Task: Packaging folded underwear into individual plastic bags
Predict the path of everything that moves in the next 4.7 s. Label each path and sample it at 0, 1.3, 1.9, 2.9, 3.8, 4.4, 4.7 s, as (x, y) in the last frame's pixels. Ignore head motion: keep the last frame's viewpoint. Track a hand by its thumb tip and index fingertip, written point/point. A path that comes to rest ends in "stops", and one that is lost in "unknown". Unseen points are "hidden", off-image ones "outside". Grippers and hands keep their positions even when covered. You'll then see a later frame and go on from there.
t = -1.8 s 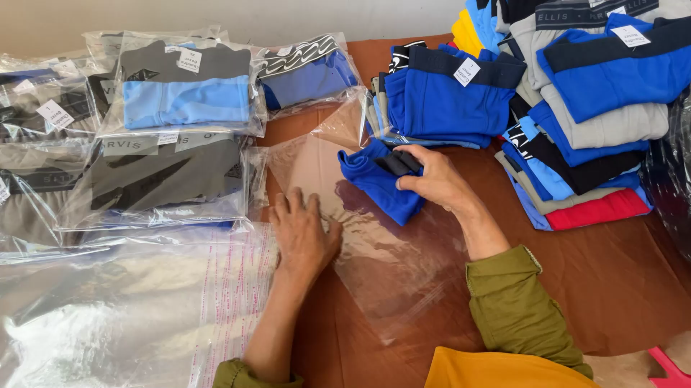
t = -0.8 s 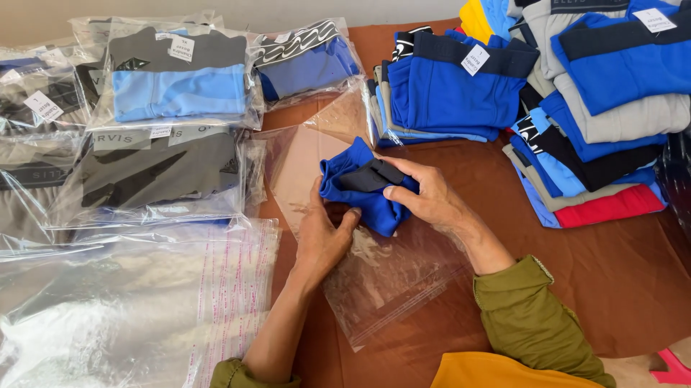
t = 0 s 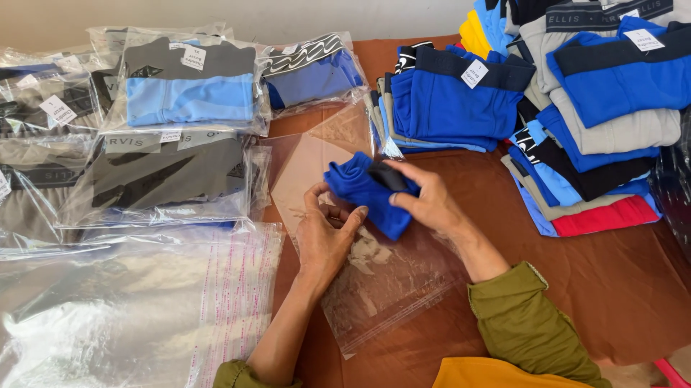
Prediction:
blue boxer briefs with dark waistband: (370, 193) (391, 164) (379, 211) (346, 188) (356, 175) (341, 162) (345, 162)
clear plastic bag: (365, 241) (346, 195) (336, 194) (343, 167) (339, 151) stops
left hand: (366, 212)/(331, 190) (333, 212)/(338, 213) (352, 228)/(339, 206) (346, 195)/(347, 192) (339, 214)/(328, 171) (353, 239)/(348, 178) (355, 241)/(351, 179)
right hand: (389, 199)/(383, 160) (412, 176)/(417, 135) (410, 214)/(389, 177) (375, 208)/(361, 186) (370, 194)/(385, 154) (365, 199)/(376, 165) (361, 204)/(360, 188)

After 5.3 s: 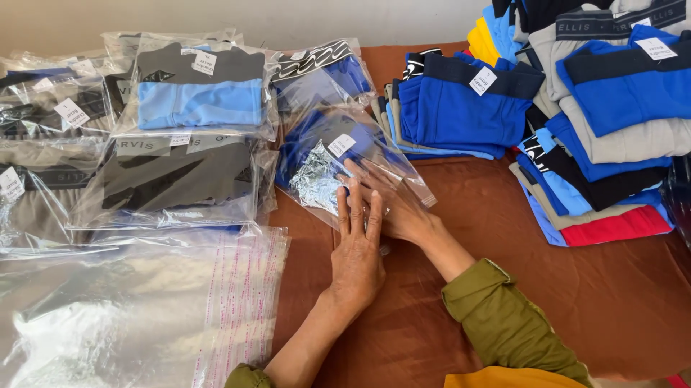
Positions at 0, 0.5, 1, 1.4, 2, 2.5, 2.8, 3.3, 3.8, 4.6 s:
clear plastic bag: (345, 167) (349, 176) (349, 177) (347, 176) (346, 178) (347, 177) (348, 178) (350, 180) (352, 186) (354, 185)
left hand: (372, 256)/(376, 194) (392, 251)/(353, 180) (371, 211)/(318, 172) (372, 216)/(325, 172) (364, 235)/(337, 182) (364, 237)/(333, 180) (361, 240)/(338, 182) (362, 241)/(335, 179) (362, 244)/(337, 180) (365, 246)/(341, 183)
right hand: (353, 205)/(342, 185) (334, 247)/(339, 195) (356, 213)/(342, 177) (363, 192)/(350, 169) (356, 198)/(351, 171) (361, 209)/(344, 180) (348, 208)/(343, 182) (350, 205)/(341, 185) (351, 205)/(351, 196) (350, 204)/(343, 189)

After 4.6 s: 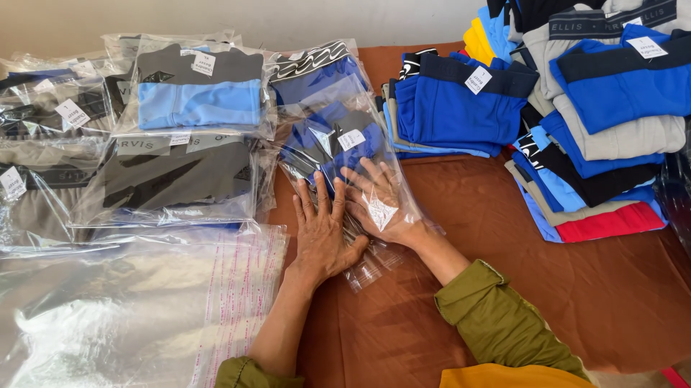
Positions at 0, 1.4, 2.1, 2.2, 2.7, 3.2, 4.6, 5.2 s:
blue boxer briefs with dark waistband: (333, 148) (334, 151) (339, 163) (342, 167) (341, 169) (344, 171) (357, 156) (361, 156)
clear plastic bag: (352, 183) (355, 190) (358, 204) (358, 209) (357, 210) (360, 212) (361, 208) (364, 201)
left hand: (363, 243)/(339, 180) (351, 249)/(330, 180) (297, 216)/(290, 179) (300, 219)/(290, 183) (295, 216)/(268, 188) (298, 217)/(292, 217) (307, 183)/(306, 170) (318, 200)/(314, 187)
right hand: (348, 202)/(341, 187) (411, 160)/(410, 164) (411, 187)/(417, 194) (422, 196)/(427, 200) (412, 178)/(407, 179) (413, 181)/(410, 187) (428, 152)/(420, 153) (429, 147)/(424, 141)

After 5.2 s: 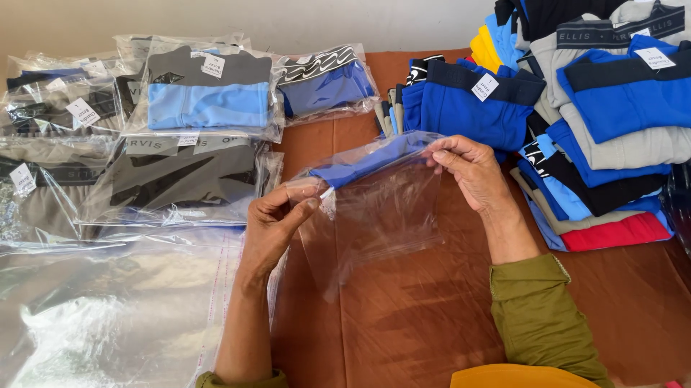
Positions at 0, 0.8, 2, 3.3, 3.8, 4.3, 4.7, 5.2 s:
blue boxer briefs with dark waistband: (367, 161) (358, 164) (357, 184) (371, 220) (371, 220) (370, 218) (379, 210) (369, 212)
clear plastic bag: (369, 205) (365, 210) (359, 185) (375, 226) (377, 226) (373, 223) (379, 215) (371, 215)
left hand: (323, 203)/(320, 191) (303, 205)/(302, 195) (289, 188)/(302, 195) (327, 224)/(299, 207) (312, 211)/(288, 182) (312, 204)/(291, 171) (373, 215)/(353, 182) (384, 234)/(363, 198)
right hand: (435, 153)/(430, 147) (427, 160)/(422, 154) (442, 196)/(430, 194) (417, 190)/(416, 186) (421, 185)/(418, 180) (420, 191)/(420, 177) (416, 174)/(423, 164) (380, 205)/(379, 173)

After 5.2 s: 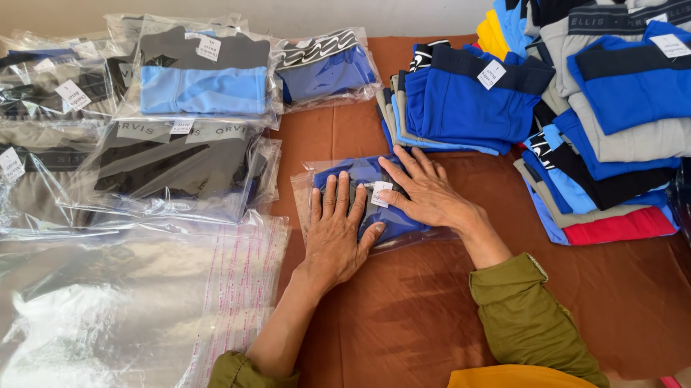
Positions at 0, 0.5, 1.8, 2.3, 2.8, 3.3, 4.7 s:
blue boxer briefs with dark waistband: (369, 200) (369, 200) (369, 205) (370, 203) (369, 204) (367, 206) (355, 174)
clear plastic bag: (371, 204) (371, 204) (372, 208) (374, 207) (373, 207) (374, 210) (360, 173)
left hand: (384, 225)/(363, 188) (383, 226)/(360, 193) (361, 220)/(350, 189) (360, 222)/(349, 190) (351, 221)/(344, 192) (321, 208)/(297, 208) (317, 179)/(301, 168)
right hand: (381, 195)/(380, 162) (378, 198)/(378, 168) (392, 210)/(384, 179) (394, 206)/(387, 173) (417, 196)/(413, 184) (423, 192)/(436, 197) (408, 182)/(405, 167)

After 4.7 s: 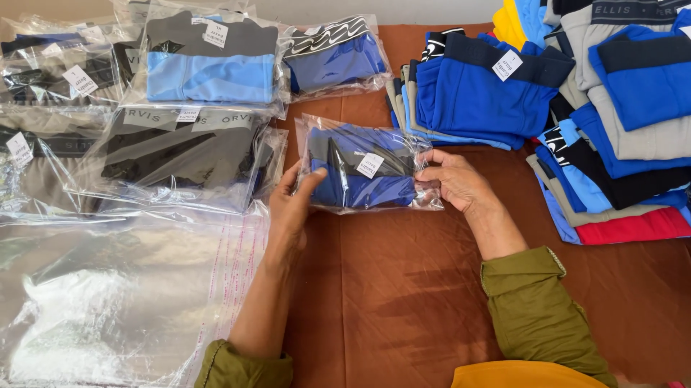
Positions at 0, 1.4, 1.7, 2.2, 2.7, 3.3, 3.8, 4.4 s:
blue boxer briefs with dark waistband: (362, 166) (149, 137) (158, 148) stops
clear plastic bag: (367, 166) (149, 137) (161, 149) stops
clear plastic bag: hidden hidden hidden hidden (136, 288) (138, 289) (325, 276) (380, 224)
left hand: (324, 170)/(307, 159) (128, 167)/(40, 186) (144, 171)/(34, 173) (131, 172)/(34, 182) (157, 225)/(131, 242) (183, 235)/(183, 236) (393, 233)/(389, 231) (431, 280)/(441, 272)
right hand: (415, 176)/(414, 161) (411, 166)/(401, 161) (409, 166)/(399, 162) (408, 167)/(399, 163) (410, 167)/(401, 164) (410, 167)/(401, 165) (407, 165)/(398, 175) (404, 168)/(397, 175)

